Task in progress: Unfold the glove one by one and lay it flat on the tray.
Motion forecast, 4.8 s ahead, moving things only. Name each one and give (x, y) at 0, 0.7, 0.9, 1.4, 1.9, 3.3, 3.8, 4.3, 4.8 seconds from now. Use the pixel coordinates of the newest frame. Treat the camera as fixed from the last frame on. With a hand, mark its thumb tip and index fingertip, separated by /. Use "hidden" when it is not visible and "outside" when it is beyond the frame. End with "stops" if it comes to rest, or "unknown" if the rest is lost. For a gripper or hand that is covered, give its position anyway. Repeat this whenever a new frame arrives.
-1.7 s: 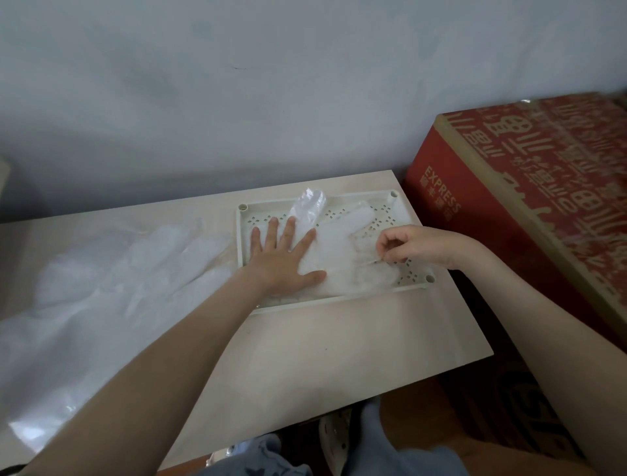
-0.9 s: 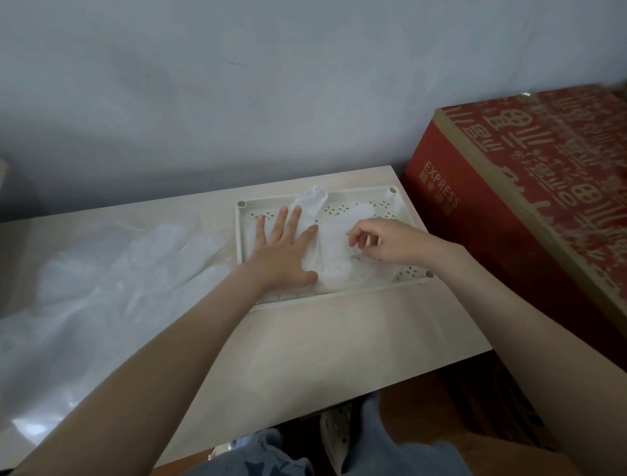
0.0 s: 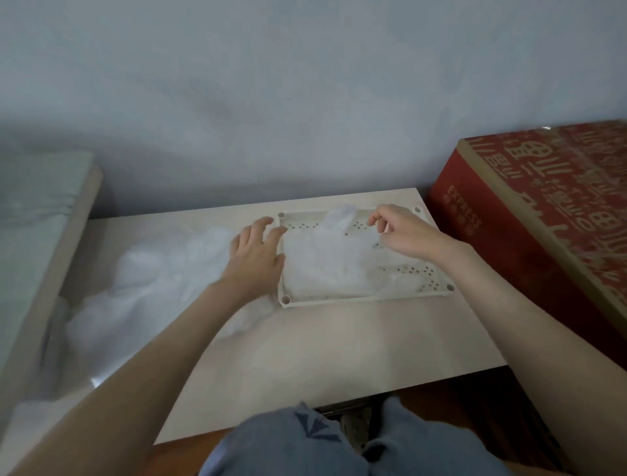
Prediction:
clear plastic glove: hidden (181, 294) (175, 299) (210, 221) (329, 249) (347, 251) (358, 254) stops
left hand: (281, 252)/(282, 226) (195, 289)/(189, 296) (173, 279)/(175, 296) (288, 241)/(299, 237) (299, 214)/(278, 211) (314, 227)/(320, 217) (344, 266)/(349, 239) (349, 271)/(349, 238) (346, 273)/(349, 238)
right hand: (388, 233)/(368, 226) (285, 265)/(268, 254) (272, 271)/(262, 263) (271, 199)/(254, 215) (365, 225)/(357, 219) (381, 254)/(379, 253) (384, 253)/(381, 252) (373, 232)/(367, 219) (380, 286)/(384, 286)

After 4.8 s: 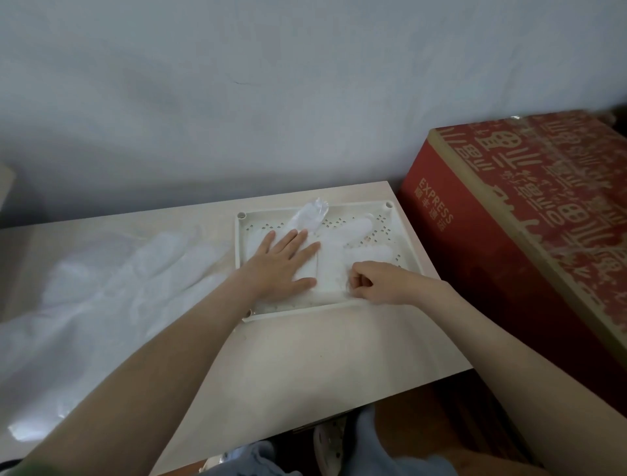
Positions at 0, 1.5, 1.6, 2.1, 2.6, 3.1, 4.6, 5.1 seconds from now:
clear plastic glove: (328, 260) (286, 270) (286, 270) (286, 270) (286, 270) (286, 270) hidden hidden
clear plastic glove: hidden (127, 312) (125, 306) (124, 278) (151, 294) (211, 238) (313, 253) (323, 252)
left hand: (315, 278)/(318, 239) (111, 308)/(108, 335) (93, 300)/(110, 314) (170, 281)/(162, 294) (78, 260)/(104, 252) (226, 293)/(262, 248) (281, 215)/(307, 214) (306, 213)/(310, 225)
right hand: (352, 289)/(356, 289) (229, 296)/(223, 295) (213, 296)/(209, 301) (157, 258)/(158, 281) (175, 268)/(198, 233) (247, 222)/(235, 233) (336, 247)/(359, 206) (346, 229)/(350, 205)

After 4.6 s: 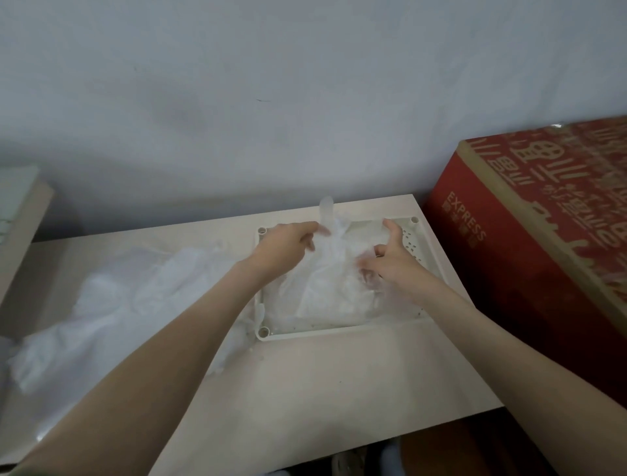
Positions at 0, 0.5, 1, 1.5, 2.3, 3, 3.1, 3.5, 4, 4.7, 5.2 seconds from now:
clear plastic glove: (333, 270) (343, 271) (336, 272) (343, 273) (344, 276) (336, 275) (336, 277) (345, 281) stops
left hand: (301, 231)/(328, 230) (326, 229)/(331, 242) (315, 233)/(317, 227) (339, 277)/(333, 246) (335, 285)/(332, 246) stops
right hand: (357, 264)/(382, 221) (369, 247)/(372, 220) (368, 250)/(360, 248) (363, 271)/(358, 247) (381, 257)/(388, 259) (353, 307)/(342, 297) (355, 304)/(349, 303) (375, 285)/(372, 281) (395, 291)/(388, 295) (370, 296)/(357, 247) (401, 253)/(383, 261)

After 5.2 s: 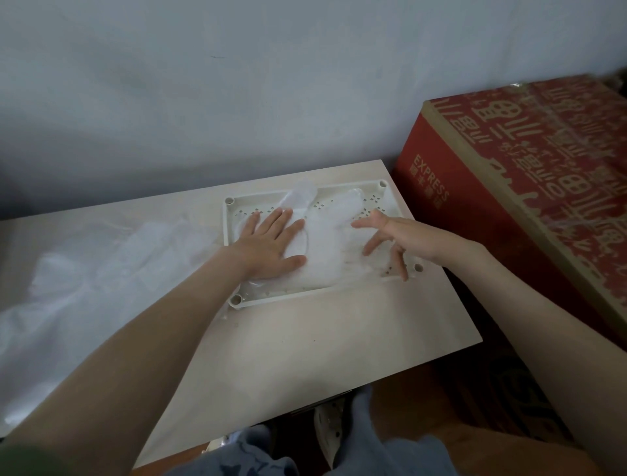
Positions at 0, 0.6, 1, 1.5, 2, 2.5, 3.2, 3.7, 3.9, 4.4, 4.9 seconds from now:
clear plastic glove: (317, 242) (318, 243) (319, 241) (318, 243) (317, 242) (312, 244) (324, 247) (273, 255) stops
left hand: (303, 255)/(301, 216) (309, 270)/(302, 217) (307, 269)/(302, 212) (305, 271)/(301, 215) (303, 273)/(301, 216) (303, 274)/(301, 216) (308, 270)/(315, 226) (172, 273)/(166, 260) (161, 344)/(146, 306) (149, 357)/(141, 337) (121, 343)/(123, 343)
right hand: (367, 214)/(352, 224) (361, 256)/(370, 255) (373, 257)/(383, 260) (361, 223)/(364, 216) (389, 226)/(388, 227) (321, 262)/(322, 225) (367, 261)/(359, 263) (301, 250)/(291, 249) (246, 269)/(232, 253) (202, 283)/(195, 264) (210, 283)/(204, 271)

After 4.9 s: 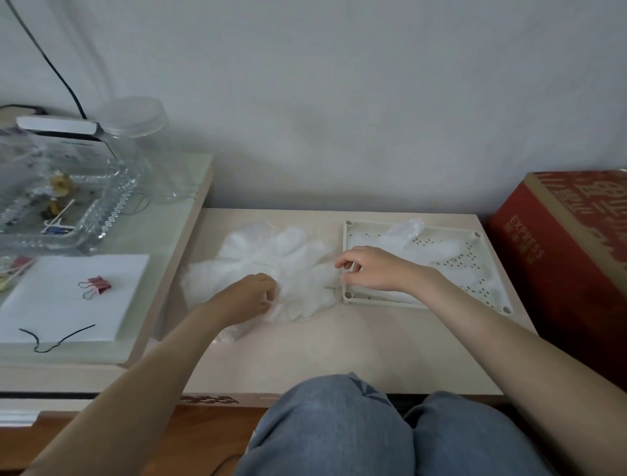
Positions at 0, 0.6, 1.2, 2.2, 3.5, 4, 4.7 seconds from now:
clear plastic glove: (277, 285) (336, 222) (423, 261) (407, 258) (414, 239) (426, 249) (410, 264)
left hand: (263, 305)/(268, 304) (344, 233)/(338, 239) (411, 232)/(394, 216) (382, 238)/(395, 238) (422, 217)/(434, 224) (409, 212)/(423, 217) (368, 248)/(383, 238)
right hand: (343, 274)/(335, 266) (356, 203)/(325, 240) (440, 233)/(433, 234) (429, 251)/(434, 242) (449, 216)/(457, 208) (462, 219)/(447, 218) (439, 254)/(432, 233)

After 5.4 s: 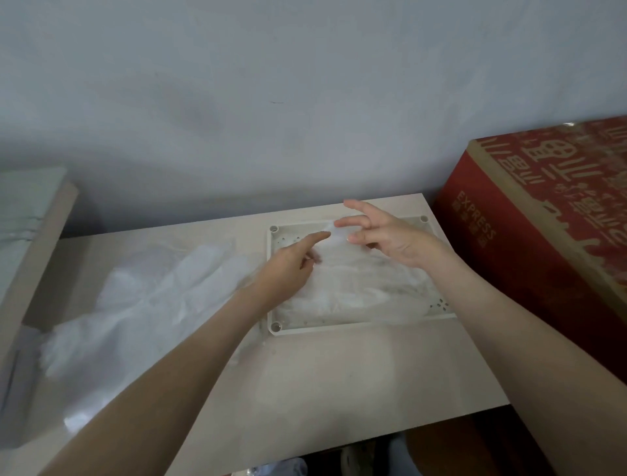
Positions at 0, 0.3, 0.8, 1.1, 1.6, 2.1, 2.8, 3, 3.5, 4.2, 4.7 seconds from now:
clear plastic glove: (345, 275) (348, 277) (346, 273) (355, 273) (355, 275) (361, 275) (359, 273) (359, 273) (357, 273) (358, 275) (332, 284)
left hand: (306, 259)/(327, 233) (304, 261)/(303, 228) (301, 260)/(297, 227) (351, 281)/(349, 248) (354, 292)/(348, 248) (352, 294)/(348, 249) (351, 291)/(341, 246) (350, 293)/(343, 245) (347, 294)/(344, 247) (345, 295)/(342, 244) (222, 301)/(219, 279)
right hand: (348, 241)/(342, 208) (346, 247)/(335, 238) (354, 234)/(355, 234) (370, 233)/(380, 210) (370, 267)/(376, 266) (401, 221)/(404, 210) (382, 288)/(396, 261) (385, 282)/(397, 255) (396, 253)/(397, 237) (395, 294)/(386, 266) (353, 276)/(334, 262)

